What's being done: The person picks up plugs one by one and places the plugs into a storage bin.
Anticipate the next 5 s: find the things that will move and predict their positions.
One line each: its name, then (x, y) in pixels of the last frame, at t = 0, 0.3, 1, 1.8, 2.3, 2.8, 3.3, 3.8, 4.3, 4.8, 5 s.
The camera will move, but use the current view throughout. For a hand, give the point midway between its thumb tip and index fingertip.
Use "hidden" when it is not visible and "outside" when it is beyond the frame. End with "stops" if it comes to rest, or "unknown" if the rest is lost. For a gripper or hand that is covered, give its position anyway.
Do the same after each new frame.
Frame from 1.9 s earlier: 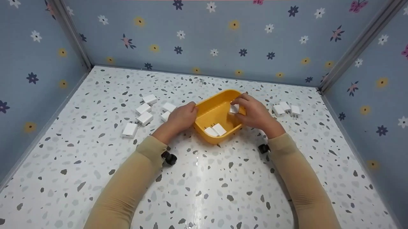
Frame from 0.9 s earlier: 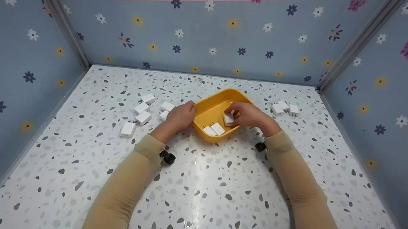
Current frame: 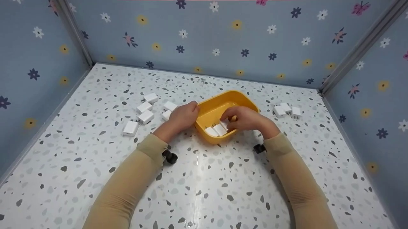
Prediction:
right hand: (219, 121) (220, 122) (220, 114) (226, 108) (233, 103) (240, 98) (247, 94) (259, 93) (267, 96) (272, 100) (273, 101)

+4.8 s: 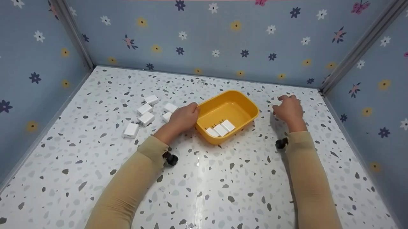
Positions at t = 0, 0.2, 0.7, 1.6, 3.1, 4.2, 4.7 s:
white plug adapter: (279, 110) (279, 110) (279, 110) (276, 109) hidden (275, 96) (266, 93)
right hand: (272, 100) (274, 101) (274, 105) (273, 109) (269, 109) (268, 93) (260, 89)

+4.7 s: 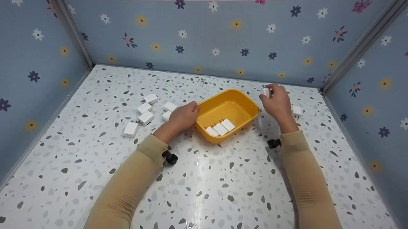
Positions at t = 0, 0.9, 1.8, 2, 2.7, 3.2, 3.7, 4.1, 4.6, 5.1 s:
white plug adapter: (266, 92) (245, 100) (236, 112) (235, 114) (233, 118) (232, 120) (232, 121) stops
right hand: (259, 88) (238, 97) (229, 111) (228, 113) (227, 116) (228, 117) (228, 118) (227, 118) (227, 115) (229, 109)

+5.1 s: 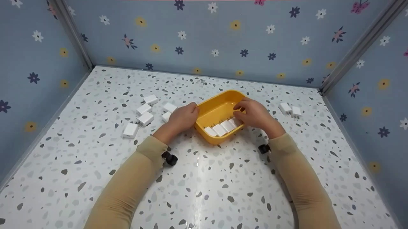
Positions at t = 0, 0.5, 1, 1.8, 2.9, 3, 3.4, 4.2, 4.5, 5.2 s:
right hand: (229, 109) (234, 104) (243, 97) (262, 96) (267, 99) (267, 99) (267, 101) (267, 103) stops

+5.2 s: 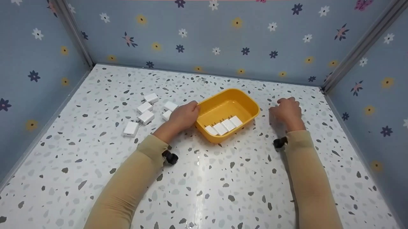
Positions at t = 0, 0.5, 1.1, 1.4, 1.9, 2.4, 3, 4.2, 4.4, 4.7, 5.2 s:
white plug adapter: hidden hidden hidden hidden hidden hidden hidden (262, 93) (259, 94) (253, 96) (247, 100)
right hand: (271, 104) (272, 104) (272, 106) (272, 105) (270, 106) (271, 106) (269, 104) (254, 90) (249, 90) (243, 93) (237, 99)

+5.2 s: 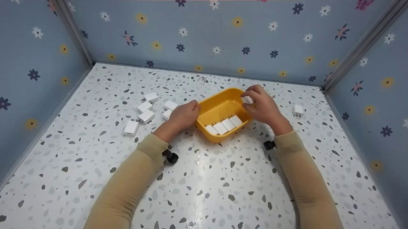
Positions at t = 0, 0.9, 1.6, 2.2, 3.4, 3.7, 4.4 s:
white plug adapter: (247, 100) (243, 108) (243, 110) (242, 112) (242, 116) stops
right hand: (238, 98) (235, 107) (236, 110) stops

